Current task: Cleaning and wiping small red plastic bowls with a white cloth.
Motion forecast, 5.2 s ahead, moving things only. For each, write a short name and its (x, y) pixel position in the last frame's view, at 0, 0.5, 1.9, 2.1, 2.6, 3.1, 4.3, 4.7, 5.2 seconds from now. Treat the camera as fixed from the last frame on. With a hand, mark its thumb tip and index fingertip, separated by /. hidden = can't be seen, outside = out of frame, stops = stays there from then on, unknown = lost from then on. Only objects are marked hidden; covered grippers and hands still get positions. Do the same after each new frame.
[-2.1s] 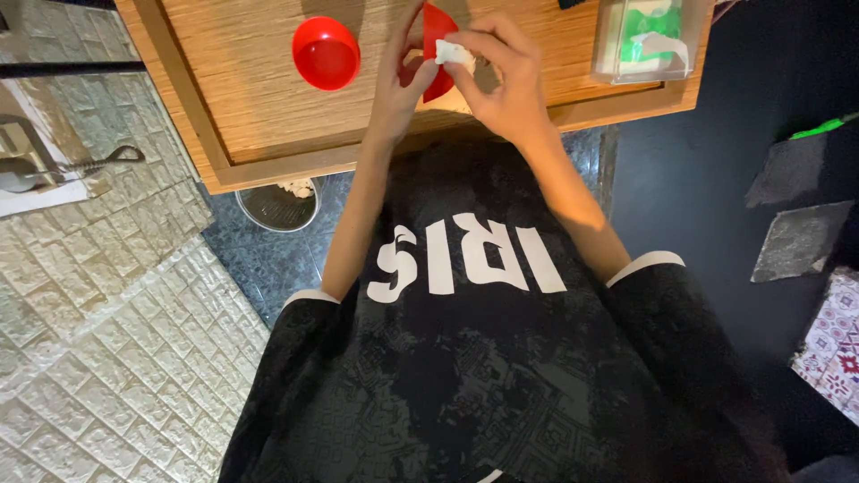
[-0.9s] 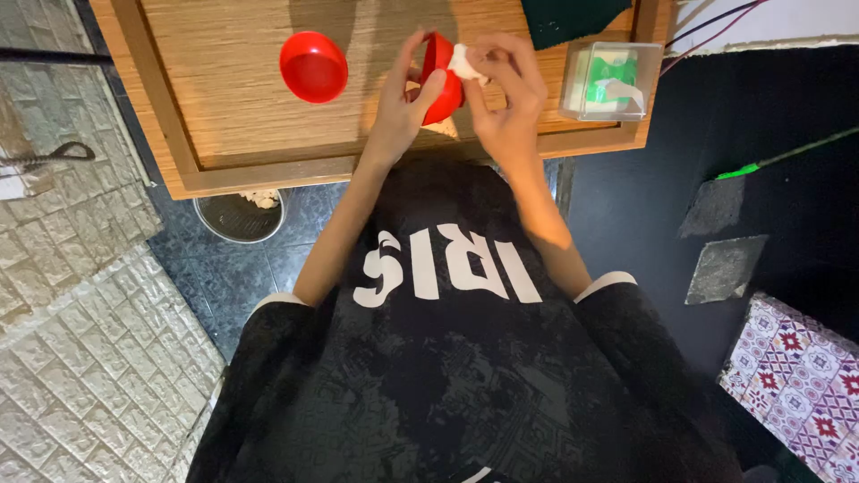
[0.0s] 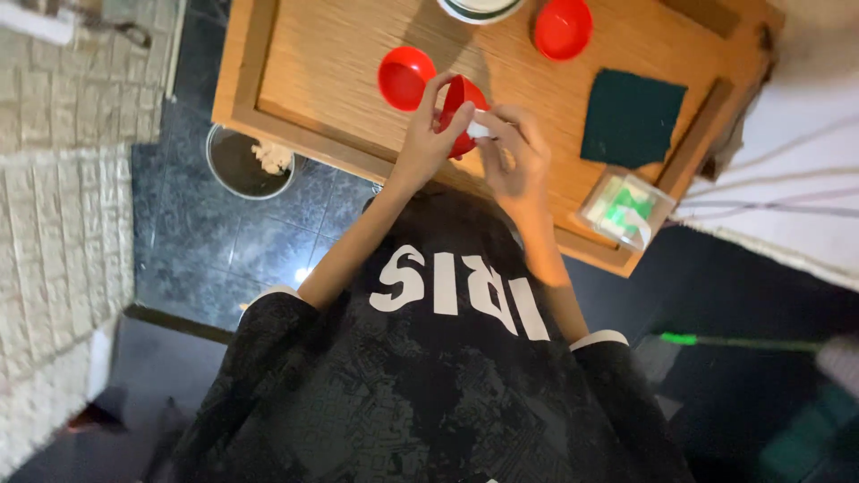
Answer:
red plastic bowl: (463, 113) (465, 106) (480, 93) (482, 90) (479, 91) (476, 90) (503, 80) (500, 88) (508, 97)
small crumpled white tissue: (479, 126) (492, 97) (478, 130) (478, 121) (498, 107) (504, 112) (511, 125) (549, 103) (565, 95)
left hand: (470, 107)/(461, 78) (471, 92)/(457, 71) (469, 89)/(479, 64) (465, 85)/(474, 72) (457, 83)/(461, 70) (453, 86)/(453, 61) (455, 87)/(467, 106) (452, 93)/(479, 78) (463, 99)/(491, 103)
right hand: (489, 133)/(480, 114) (488, 106)/(489, 89) (471, 135)/(479, 120) (470, 128)/(479, 113) (485, 126)/(504, 102) (490, 126)/(514, 108) (504, 129)/(521, 117) (547, 109)/(560, 87) (562, 103)/(572, 80)

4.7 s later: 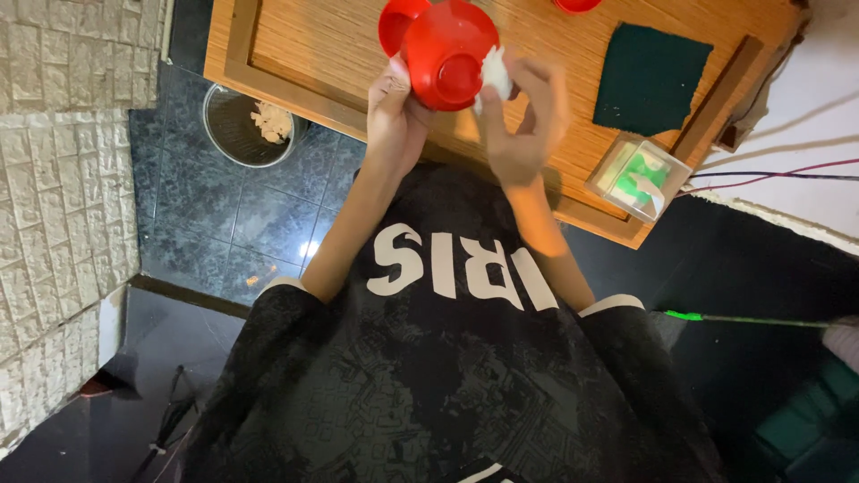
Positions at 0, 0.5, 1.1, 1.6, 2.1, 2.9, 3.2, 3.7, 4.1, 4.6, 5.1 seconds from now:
red plastic bowl: (450, 55) (456, 66) (452, 62) (462, 66) (449, 61) (450, 61) (450, 64) (452, 72) (450, 72) (470, 80) (464, 79)
small crumpled white tissue: (494, 74) (511, 64) (487, 67) (493, 79) (507, 74) (507, 72) (494, 70) (488, 75) (488, 80) (512, 48) (482, 72)
left hand: (396, 61)/(427, 43) (406, 70)/(437, 73) (422, 73)/(451, 63) (431, 79)/(455, 68) (420, 70)/(430, 98) (420, 69)/(422, 103) (421, 70)/(429, 102) (424, 73)/(426, 107) (427, 80)/(433, 105) (442, 98)/(451, 118) (457, 101)/(468, 103)
right hand: (492, 82)/(505, 56) (508, 74)/(518, 47) (478, 80)/(491, 84) (487, 84)/(498, 98) (505, 86)/(515, 54) (500, 82)/(520, 66) (480, 84)/(506, 62) (478, 85)/(496, 66) (478, 85)/(495, 76) (518, 63)/(519, 38) (488, 89)/(480, 79)

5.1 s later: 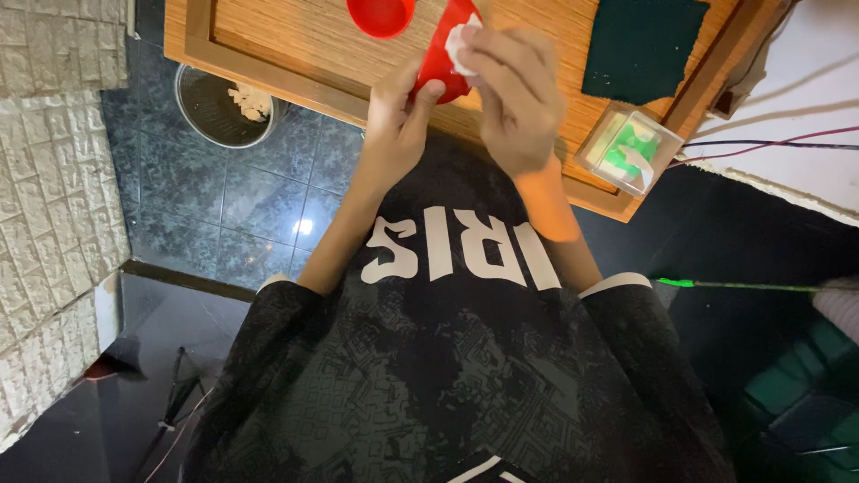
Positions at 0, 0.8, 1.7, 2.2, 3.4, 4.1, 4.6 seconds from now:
red plastic bowl: (444, 54) (432, 52) (450, 55) (449, 41) (464, 64) (360, 106) (262, 139)
small crumpled white tissue: (463, 46) (522, 72) (489, 75) (517, 86) (542, 73) (433, 47) hidden
left hand: (438, 79)/(451, 80) (361, 48)/(404, 52) (386, 50)/(418, 32) (386, 49)/(418, 25) (409, 66)/(428, 87) (326, 128)/(354, 127) (237, 169)/(265, 169)
right hand: (471, 64)/(461, 54) (515, 83)/(537, 59) (490, 84)/(484, 79) (511, 106)/(521, 85) (555, 91)/(561, 42) (435, 41)/(430, 34) (291, 41)/(293, 37)

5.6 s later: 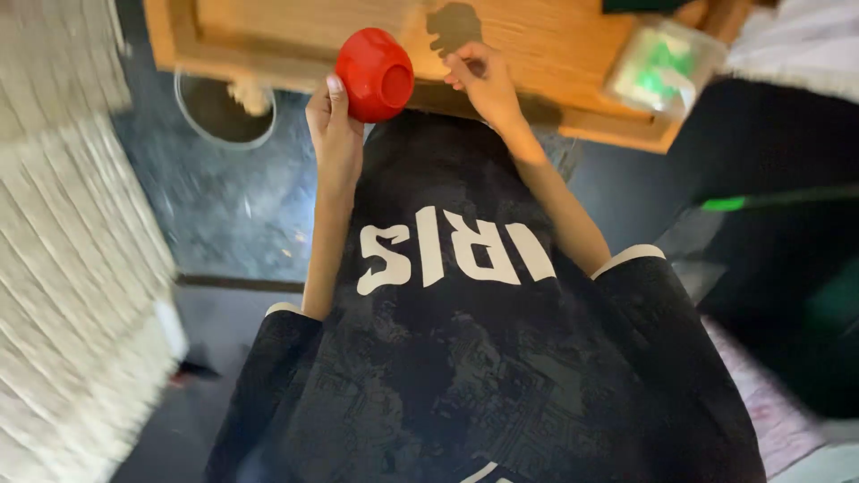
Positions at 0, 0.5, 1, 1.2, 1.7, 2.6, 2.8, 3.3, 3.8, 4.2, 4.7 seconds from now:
red plastic bowl: (373, 75) (384, 58) (368, 54) (371, 57) (371, 63) (370, 75) (391, 95) (407, 100) (384, 167) (383, 161) (388, 170)
white tissue sheet: (679, 89) (656, 79) (633, 70) (586, 49) (350, 112) (380, 115) (421, 104) (437, 84) (364, 136) (385, 136) (352, 129)
left hand: (329, 79)/(347, 105) (343, 52)/(346, 81) (323, 53)/(336, 83) (322, 61)/(337, 87) (346, 101)/(361, 124) (374, 131)/(391, 114) (384, 156)/(409, 131) (361, 139)/(384, 82) (376, 129)/(379, 125) (367, 104)/(370, 111) (373, 127)/(373, 125)

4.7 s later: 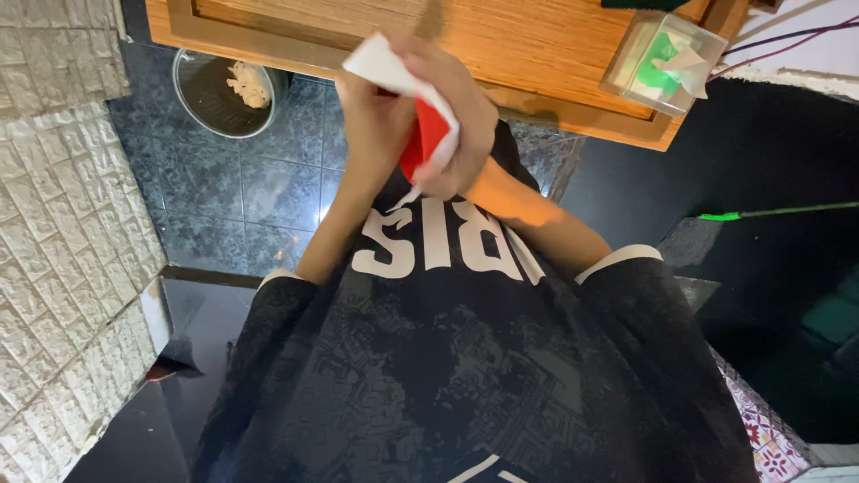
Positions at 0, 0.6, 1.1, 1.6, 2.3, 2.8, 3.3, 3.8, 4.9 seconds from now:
red plastic bowl: (425, 134) (425, 121) (412, 154) (428, 110) (424, 126) (447, 69) (453, 67) (435, 84) (419, 34)
white tissue sheet: (405, 81) (412, 75) (402, 110) (463, 79) (404, 67) (471, 21) (453, 11) (409, 29) outside
left hand: (408, 87)/(410, 85) (439, 64)/(410, 26) (423, 60)/(408, 74) (408, 53)/(440, 62) (414, 62)/(390, 88) (444, 86)/(431, 73) (437, 69)/(426, 111) (439, 59)/(444, 65) (408, 60)/(427, 64)
right hand: (423, 180)/(410, 63) (392, 158)/(428, 57) (413, 182)/(399, 85) (460, 76)/(418, 11) (432, 185)/(421, 57) (469, 74)/(440, 9) (451, 97)/(471, 18) (417, 121)/(416, 19) (422, 1)/outside

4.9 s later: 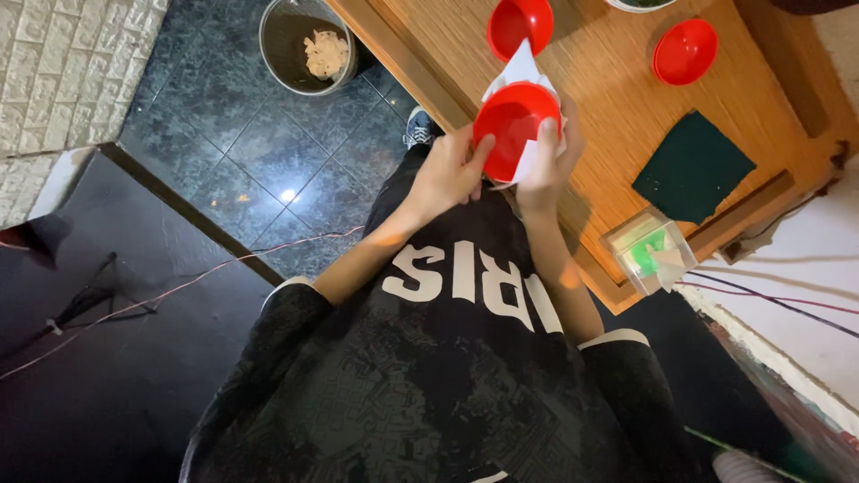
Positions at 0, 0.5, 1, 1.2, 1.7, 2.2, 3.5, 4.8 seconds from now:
red plastic bowl: (515, 130) (500, 134) (504, 132) (501, 124) (503, 136) (500, 134) (492, 117) (487, 107)
white tissue sheet: (523, 74) (507, 80) (495, 78) (498, 73) (484, 82) (487, 80) (483, 156) (555, 121)
left hand: (490, 138)/(498, 149) (507, 120)/(500, 125) (496, 118)/(495, 125) (500, 112)/(500, 121) (504, 111)/(488, 110) (501, 122)/(493, 114) (503, 113)/(499, 129) (465, 79)/(465, 89)
right hand: (548, 119)/(529, 93) (500, 157)/(526, 96) (510, 131)/(519, 91) (498, 137)/(525, 92) (510, 110)/(499, 92) (516, 125)/(511, 89) (481, 143)/(521, 96) (591, 119)/(560, 102)

